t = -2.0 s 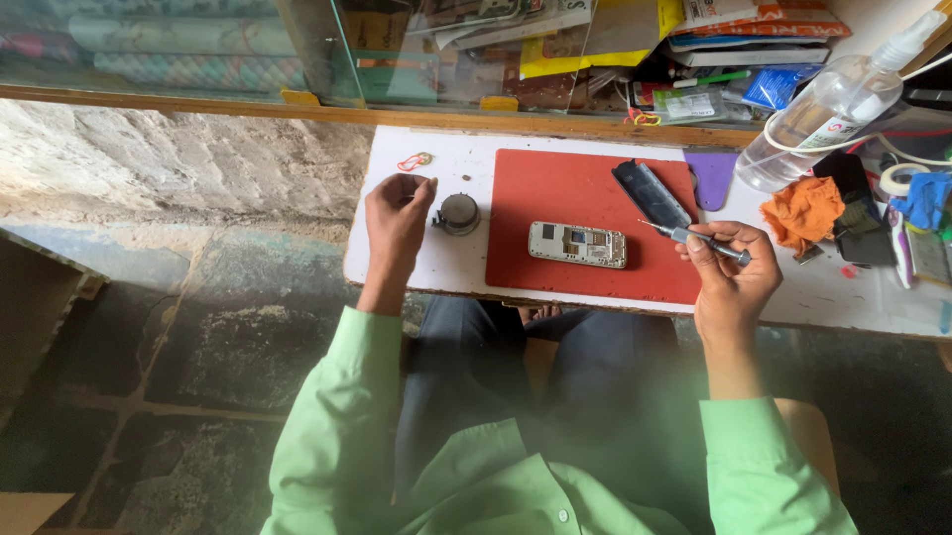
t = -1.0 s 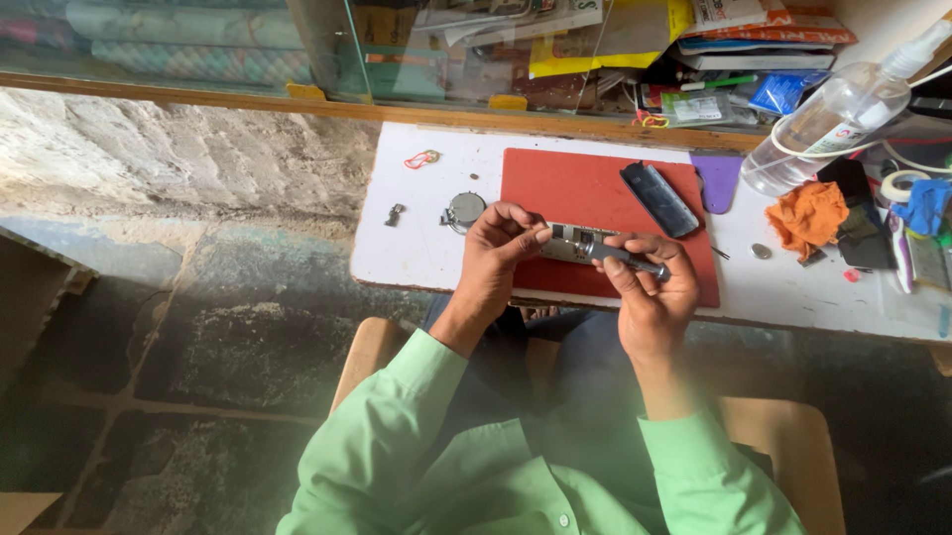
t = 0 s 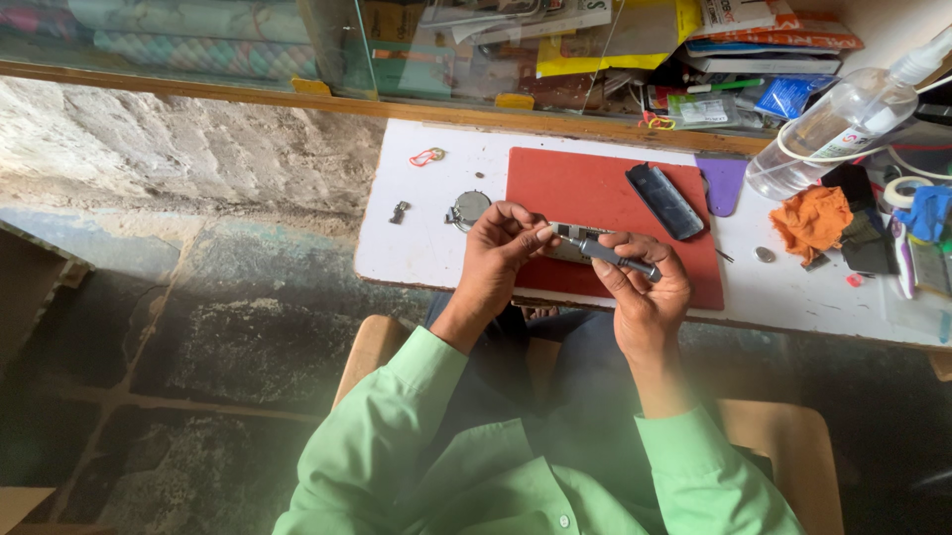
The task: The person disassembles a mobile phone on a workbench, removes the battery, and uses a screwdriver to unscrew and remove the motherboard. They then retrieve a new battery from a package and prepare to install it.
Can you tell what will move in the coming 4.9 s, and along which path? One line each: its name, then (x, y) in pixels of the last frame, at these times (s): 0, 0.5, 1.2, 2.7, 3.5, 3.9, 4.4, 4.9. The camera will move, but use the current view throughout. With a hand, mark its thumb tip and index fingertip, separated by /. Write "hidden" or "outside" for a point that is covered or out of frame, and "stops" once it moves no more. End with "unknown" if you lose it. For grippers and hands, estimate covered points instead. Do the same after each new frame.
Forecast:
grey precision screwdriver: (607, 254) (636, 238) (575, 225) (556, 224) (554, 222) (557, 218) (558, 218) (579, 222)
white mobile phone: (582, 241) (582, 241) (572, 241) (564, 242) (558, 243) (559, 240) (560, 239) (570, 240)
left hand: (540, 231)/(527, 222) (576, 289)/(566, 272) (603, 326)/(594, 263) (600, 327)/(593, 265) (601, 326)/(592, 264) (600, 325)/(593, 263) (601, 324)/(593, 265) (599, 325)/(600, 271)
right hand: (601, 265)/(622, 253) (625, 242)/(642, 221) (569, 234)/(561, 210) (543, 233)/(533, 203) (547, 228)/(538, 210) (542, 232)/(531, 203) (543, 226)/(532, 203) (564, 233)/(561, 200)

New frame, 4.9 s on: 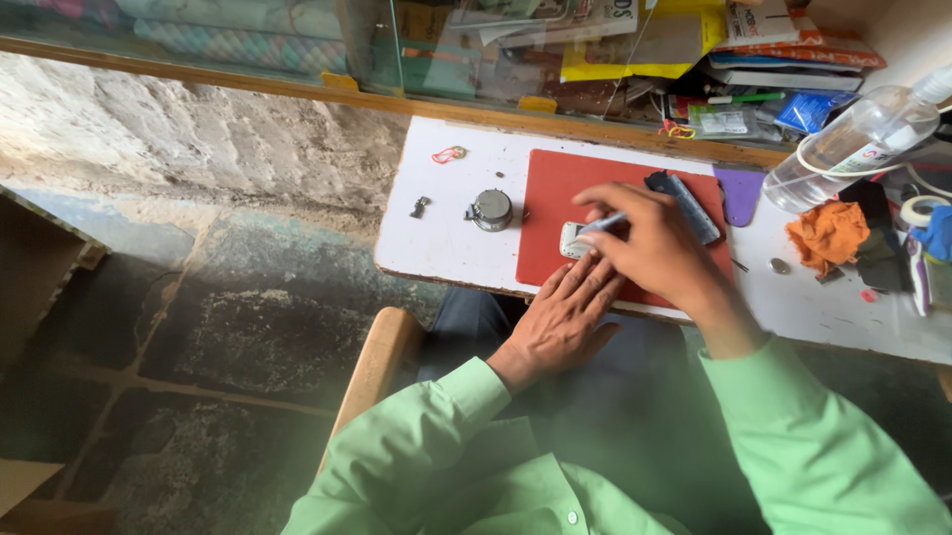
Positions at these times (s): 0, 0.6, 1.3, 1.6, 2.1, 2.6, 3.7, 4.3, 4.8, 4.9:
grey precision screwdriver: (602, 224) (744, 256) (742, 259) (743, 259) (743, 258) (746, 259) (630, 271) stops
white mobile phone: (589, 242) (616, 246) stops
left hand: (615, 328)/(619, 274) (471, 198)/(466, 192) (486, 197)/(480, 203) (496, 185)/(483, 194) (560, 231)/(555, 236) (564, 244)/(555, 231) (568, 250)/(561, 236) stops
right hand: (587, 234)/(585, 202) (735, 253)/(763, 249) (731, 255)/(763, 245) (730, 256)/(762, 245) (732, 256)/(764, 246) (738, 257)/(766, 248) (626, 282)/(643, 268) (618, 287)/(635, 275) (619, 287)/(638, 273) (622, 284)/(639, 266)

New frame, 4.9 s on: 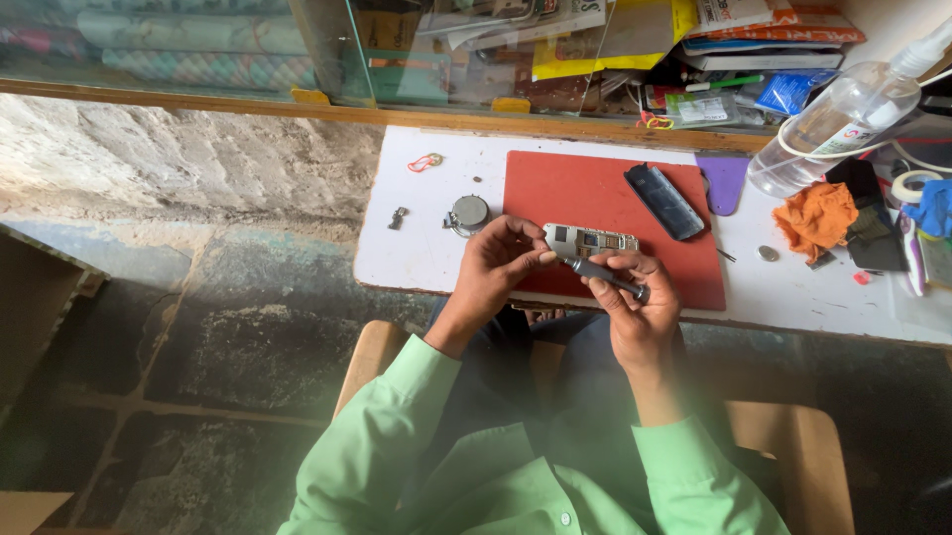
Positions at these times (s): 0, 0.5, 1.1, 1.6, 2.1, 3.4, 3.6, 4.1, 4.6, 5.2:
grey precision screwdriver: (598, 273) (646, 253) (591, 248) (584, 241) (569, 219) (546, 193) stops
white mobile phone: (591, 244) (583, 247) (573, 245) (571, 249) (558, 247) (574, 249) stops
left hand: (545, 255)/(537, 240) (561, 268)/(530, 209) (561, 269)/(540, 220) (563, 271)/(541, 219) (558, 270)/(539, 224) stops
right hand: (598, 285)/(614, 265) (636, 258)/(672, 228) (584, 256)/(604, 217) (578, 249)/(593, 210) (554, 227)/(559, 199) (530, 209)/(518, 181) (530, 205)/(529, 181) (530, 202)/(527, 182) (525, 202)/(527, 184) (532, 208)/(532, 189)

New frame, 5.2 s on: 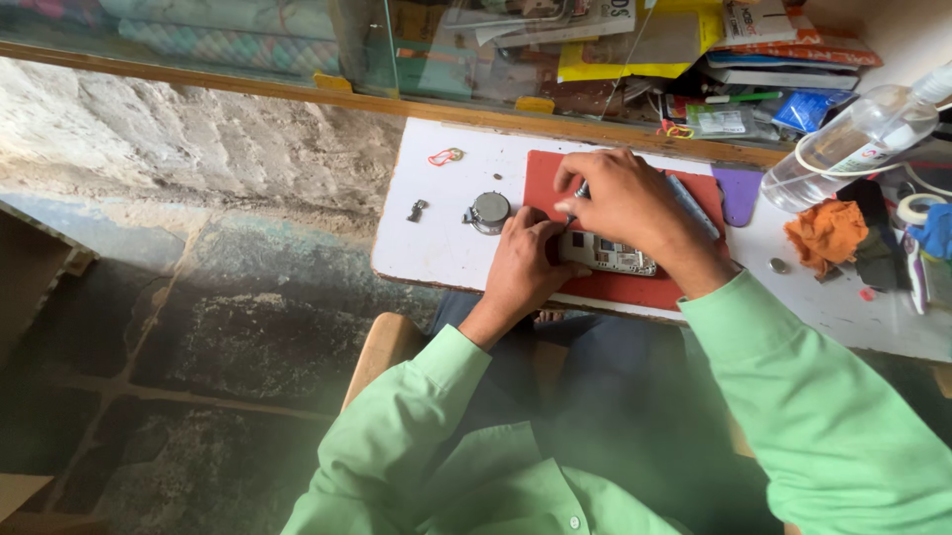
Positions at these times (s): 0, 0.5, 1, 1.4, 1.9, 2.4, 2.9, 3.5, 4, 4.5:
grey precision screwdriver: (577, 198) (575, 197) (677, 189) (789, 235) (765, 235) (794, 253) (733, 250) hidden hidden hidden
left hand: (581, 274)/(564, 226) (583, 274)/(564, 227) (583, 271)/(563, 223) (579, 263)/(559, 214) (580, 261)/(568, 209) (561, 250)/(558, 239) outside unknown
right hand: (563, 207)/(564, 187) (562, 207)/(558, 186) (659, 199)/(664, 183) (767, 237)/(780, 224) (772, 241)/(775, 233) (767, 236)/(772, 231) (666, 180)/(669, 178) outside unknown

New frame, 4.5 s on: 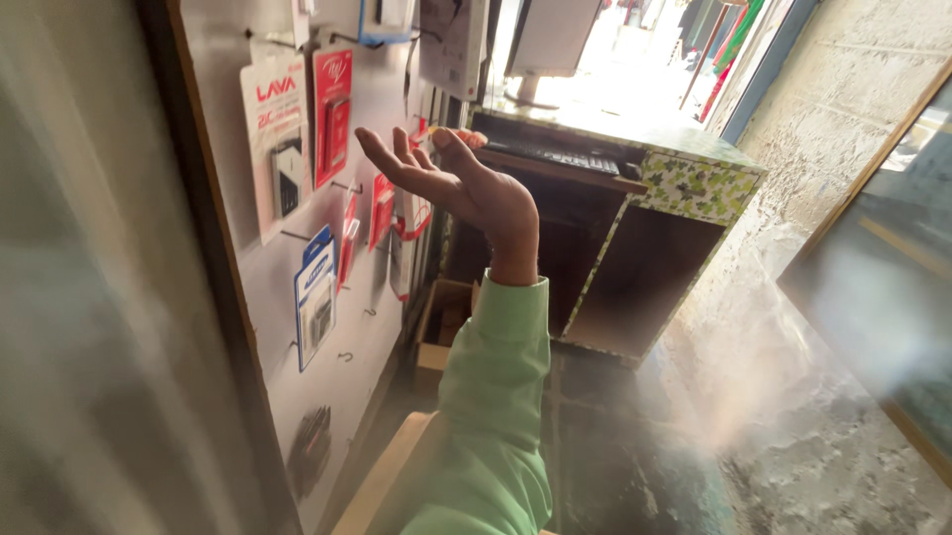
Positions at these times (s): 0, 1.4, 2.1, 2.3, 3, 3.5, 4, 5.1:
Lava battery package card: hidden hidden (877, 525) outside outside outside outside outside
left hand: (440, 133)/(363, 132) outside (846, 503)/(819, 520) outside outside outside outside outside
right hand: (461, 135)/(413, 126) (853, 295)/(867, 280) outside outside outside outside outside outside

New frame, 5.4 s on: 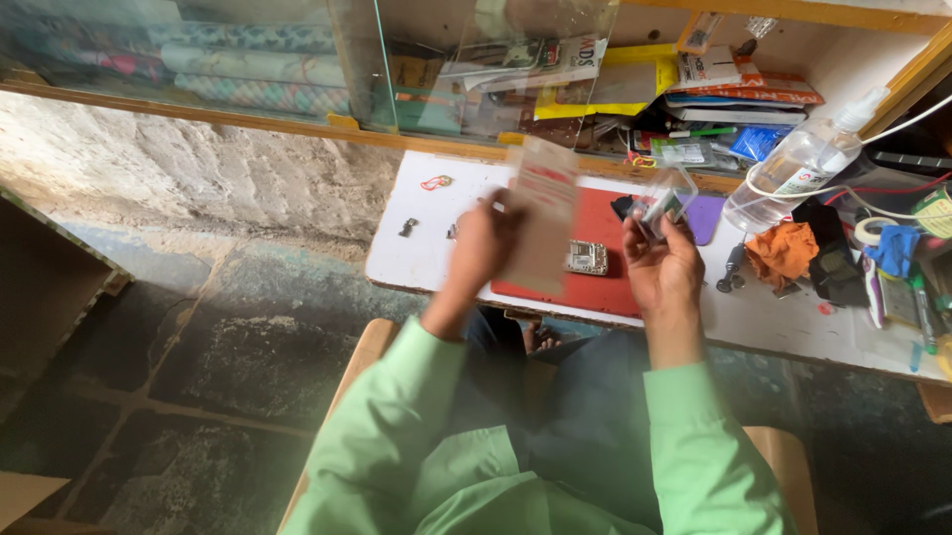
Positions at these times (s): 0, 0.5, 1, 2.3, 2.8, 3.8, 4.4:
white mobile phone: (583, 257) (583, 257) (583, 257) (583, 257) (572, 242) (574, 200) (565, 226)
Lava battery package card: (538, 215) (531, 218) (477, 179) (440, 177) stops
phone battery: (659, 215) (552, 247) (524, 238) hidden (672, 251) (624, 237) (612, 252)
left hand: (522, 211)/(513, 194) (514, 199)/(516, 213) (465, 169)/(463, 170) (513, 242)/(512, 205) (549, 261)/(558, 210) (559, 200)/(548, 177) (553, 199)/(584, 195)
right hand: (667, 215)/(659, 202) (558, 226)/(565, 211) (572, 215)/(570, 196) (560, 225)/(555, 214) (672, 255)/(683, 247) (606, 226)/(609, 218) (615, 250)/(619, 235)

